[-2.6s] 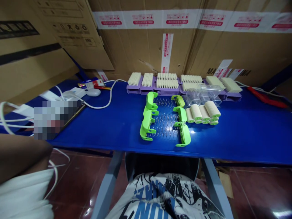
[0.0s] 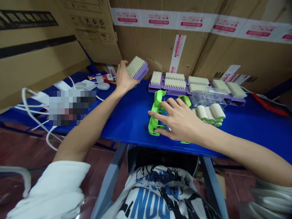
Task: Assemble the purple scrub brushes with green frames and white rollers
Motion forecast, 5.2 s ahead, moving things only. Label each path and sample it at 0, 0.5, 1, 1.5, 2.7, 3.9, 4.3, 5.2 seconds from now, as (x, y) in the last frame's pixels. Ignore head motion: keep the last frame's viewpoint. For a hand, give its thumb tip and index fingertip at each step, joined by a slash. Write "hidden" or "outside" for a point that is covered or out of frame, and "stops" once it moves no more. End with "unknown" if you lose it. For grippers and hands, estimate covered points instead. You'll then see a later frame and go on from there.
purple scrub brush: (137, 69) (145, 64) (148, 65) (167, 78) (172, 73) (150, 62) (153, 63) (157, 66)
white roller with green ends: (218, 112) (218, 112) (218, 112) (218, 112) hidden (224, 84) (181, 69) (182, 68)
green frame with spring: (154, 116) (156, 111) (159, 108) (253, 9) (204, 66) (134, 48) (137, 52) (138, 59)
left hand: (142, 84)/(129, 64) (149, 81)/(135, 62) (153, 81)/(138, 62) (166, 100)/(161, 74) (171, 103)/(166, 69) (138, 42)/(151, 55) (143, 46)/(156, 57) (143, 53)/(158, 56)
right hand: (153, 127)/(149, 111) (159, 120)/(151, 111) (165, 114)/(157, 110) (229, 53)/(224, 10) (187, 83)/(190, 45) (219, 92)/(218, 74) (183, 73)/(174, 53) (184, 74)/(172, 56)

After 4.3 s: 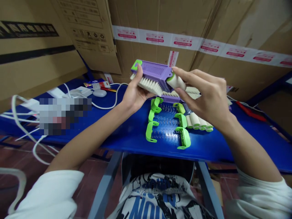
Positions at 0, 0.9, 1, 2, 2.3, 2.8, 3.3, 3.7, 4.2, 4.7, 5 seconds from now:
purple scrub brush: (152, 78) (153, 78) (154, 79) (156, 81) (158, 82) (183, 78) (176, 106) (179, 102) (172, 84) (171, 86) (171, 89)
white roller with green ends: (176, 82) (177, 82) (178, 83) (179, 80) (180, 78) (209, 47) (174, 82) (183, 80) (186, 58) (192, 68) (193, 73)
green frame with spring: (136, 65) (137, 71) (138, 72) (141, 74) (143, 75) (156, 90) hidden hidden hidden hidden hidden
clear plastic cap: hidden hidden hidden hidden hidden hidden hidden hidden (208, 88) (206, 83) (207, 68)
left hand: (142, 61)/(153, 70) (141, 66)/(155, 69) (142, 66)/(155, 70) (146, 67)/(158, 75) (146, 68)/(159, 76) (146, 62)/(154, 69) (181, 87)/(184, 73) (177, 88)/(192, 68) (166, 106)/(166, 81) (164, 105)/(164, 76) (167, 106)/(167, 79)
right hand: (178, 86)/(169, 69) (178, 86)/(168, 71) (179, 88)/(170, 71) (180, 85)/(169, 67) (180, 87)/(171, 65) (205, 71)/(209, 24) (167, 96)/(175, 76) (182, 83)/(182, 71) (187, 98)/(190, 81) (202, 90)/(199, 83) (200, 86)/(195, 74)

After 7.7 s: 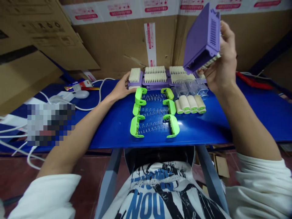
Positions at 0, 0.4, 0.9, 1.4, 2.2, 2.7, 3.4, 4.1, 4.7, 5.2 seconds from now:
purple scrub brush: (203, 41) (195, 47) (188, 55) (179, 67) (160, 88) (158, 85) (157, 88) (119, 66) (133, 76) (138, 83)
green frame with spring: (140, 96) (140, 96) (107, 59) (109, 62) (138, 90) (135, 87) (134, 93) (138, 91) hidden hidden
white roller with green ends: (200, 103) (200, 103) (200, 103) (200, 103) (200, 103) (200, 103) (200, 103) (200, 103) (213, 101) (151, 69)
left hand: (141, 91)/(135, 71) (138, 95)/(141, 74) (105, 62)/(100, 36) (112, 66)/(101, 33) (153, 105)/(149, 72) (152, 102)/(147, 71) (160, 108)/(154, 69) (136, 81)/(124, 59) (146, 94)/(137, 66) (148, 93)/(140, 69)
right hand: (214, 41)/(216, 24) (200, 49)/(208, 33) unknown

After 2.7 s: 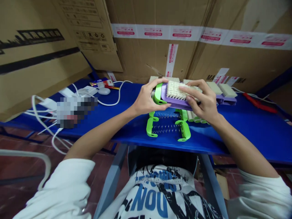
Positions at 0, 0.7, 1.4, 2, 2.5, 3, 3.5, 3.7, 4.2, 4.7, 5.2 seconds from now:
purple scrub brush: (179, 95) (178, 97) (149, 76) (158, 85) (162, 90) (159, 90) (159, 90) (158, 89) (159, 88) (160, 90) (157, 90)
white roller with green ends: (209, 115) (209, 115) (209, 115) (222, 115) (187, 84) (172, 82) (169, 83) (168, 81) (170, 71) (169, 82) (169, 81)
left hand: (172, 108)/(169, 83) (178, 113)/(176, 81) (161, 89)/(152, 70) (166, 100)/(163, 78) (166, 100)/(167, 80) (165, 101)/(162, 74) (167, 101)/(161, 74) (166, 99)/(161, 74) (171, 100)/(160, 71) (167, 101)/(163, 74) (170, 101)/(162, 72)
right hand: (185, 98)/(179, 87) (188, 99)/(181, 85) (212, 105)/(213, 104) (225, 115)/(224, 104) (186, 90)/(182, 75) (171, 86)/(163, 73) (169, 85)/(160, 74) (167, 83)/(158, 73) (169, 74)/(163, 60) (167, 85)/(161, 80) (165, 85)/(160, 78)

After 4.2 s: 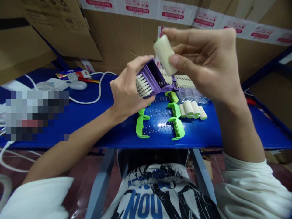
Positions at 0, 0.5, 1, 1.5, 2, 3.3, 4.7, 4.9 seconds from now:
purple scrub brush: (149, 80) (150, 84) (147, 83) (144, 80) (138, 85) (140, 85) (152, 87) (151, 87)
white roller with green ends: (165, 55) (163, 72) (163, 71) (155, 67) (156, 70) (155, 72) (164, 82) (164, 83)
clear plastic cap: hidden hidden hidden hidden hidden hidden (174, 79) (166, 82)
left hand: (164, 95)/(149, 58) (159, 96)/(154, 63) (163, 96)/(153, 59) (160, 98)/(147, 53) (146, 114)/(147, 56) (146, 117)/(151, 57) (148, 96)/(159, 69) (148, 95)/(159, 63)
right hand: (162, 60)/(154, 39) (160, 76)/(151, 69) (158, 77)/(151, 67) (158, 65)/(145, 56) (149, 95)/(139, 82) (147, 90)/(142, 73) (168, 95)/(171, 61) (164, 96)/(168, 63)

